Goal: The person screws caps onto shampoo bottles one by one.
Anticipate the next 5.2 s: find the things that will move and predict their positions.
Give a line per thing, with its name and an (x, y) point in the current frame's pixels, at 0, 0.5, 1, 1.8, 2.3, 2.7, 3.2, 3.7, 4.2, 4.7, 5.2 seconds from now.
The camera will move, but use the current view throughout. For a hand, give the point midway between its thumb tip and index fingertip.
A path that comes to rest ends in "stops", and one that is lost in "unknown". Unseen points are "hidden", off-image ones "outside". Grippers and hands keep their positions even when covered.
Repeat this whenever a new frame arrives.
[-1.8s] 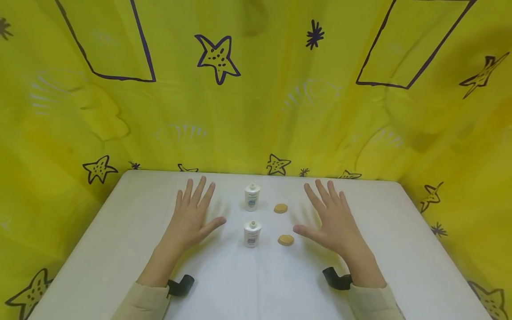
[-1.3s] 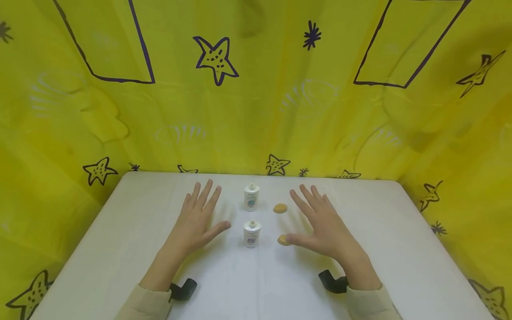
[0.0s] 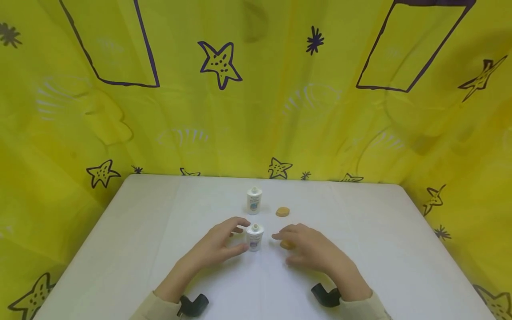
gold bottle cap: (287, 244) (286, 243) (284, 241) (268, 219) (270, 225) (269, 224) (268, 222) (266, 221) (266, 223) (266, 222) (268, 227)
right hand: (284, 250) (287, 247) (282, 244) (269, 222) (272, 228) (271, 227) (272, 225) (276, 229) (273, 228) (273, 228) (272, 234)

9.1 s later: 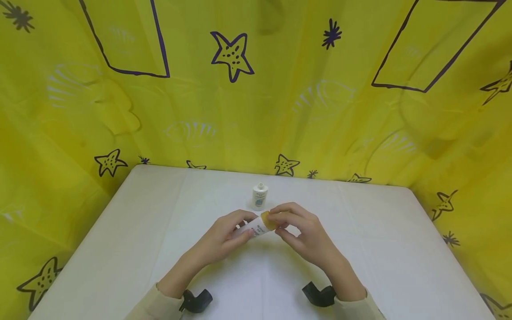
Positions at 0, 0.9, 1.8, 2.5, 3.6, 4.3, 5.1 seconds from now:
white shampoo bottle with purple label: (253, 229) (252, 239) (252, 236) (253, 235) (248, 245) (254, 236) (256, 238)
gold bottle cap: (269, 220) (270, 231) (270, 231) (270, 230) (268, 230) (263, 220) (258, 226)
right hand: (276, 226) (273, 236) (270, 231) (270, 230) (271, 237) (270, 226) (264, 234)

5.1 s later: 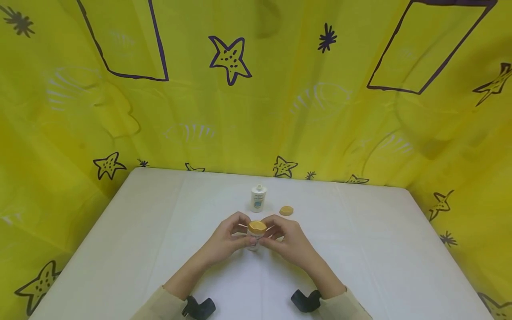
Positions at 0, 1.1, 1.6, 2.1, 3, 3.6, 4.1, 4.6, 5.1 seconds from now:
gold bottle cap: (286, 211) (286, 211) (286, 208) (282, 198) (269, 189) (268, 196) stops
left hand: (258, 234) (247, 189) (260, 194) (262, 197) (258, 202) (260, 207) stops
right hand: (262, 235) (284, 208) (284, 208) (280, 198) (273, 191) (273, 198) (273, 199) (272, 205) (273, 203)

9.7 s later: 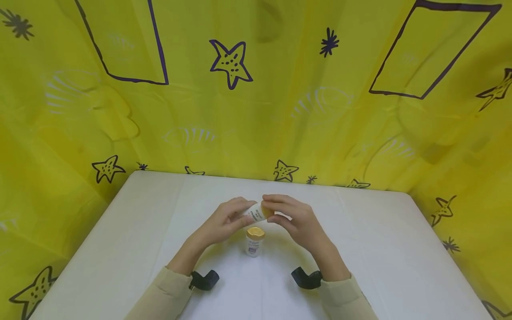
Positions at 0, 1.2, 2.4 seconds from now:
gold bottle cap: (267, 210) (269, 208) (257, 193)
left hand: (260, 215) (262, 210) (256, 202)
right hand: (269, 215) (272, 207) (270, 203)

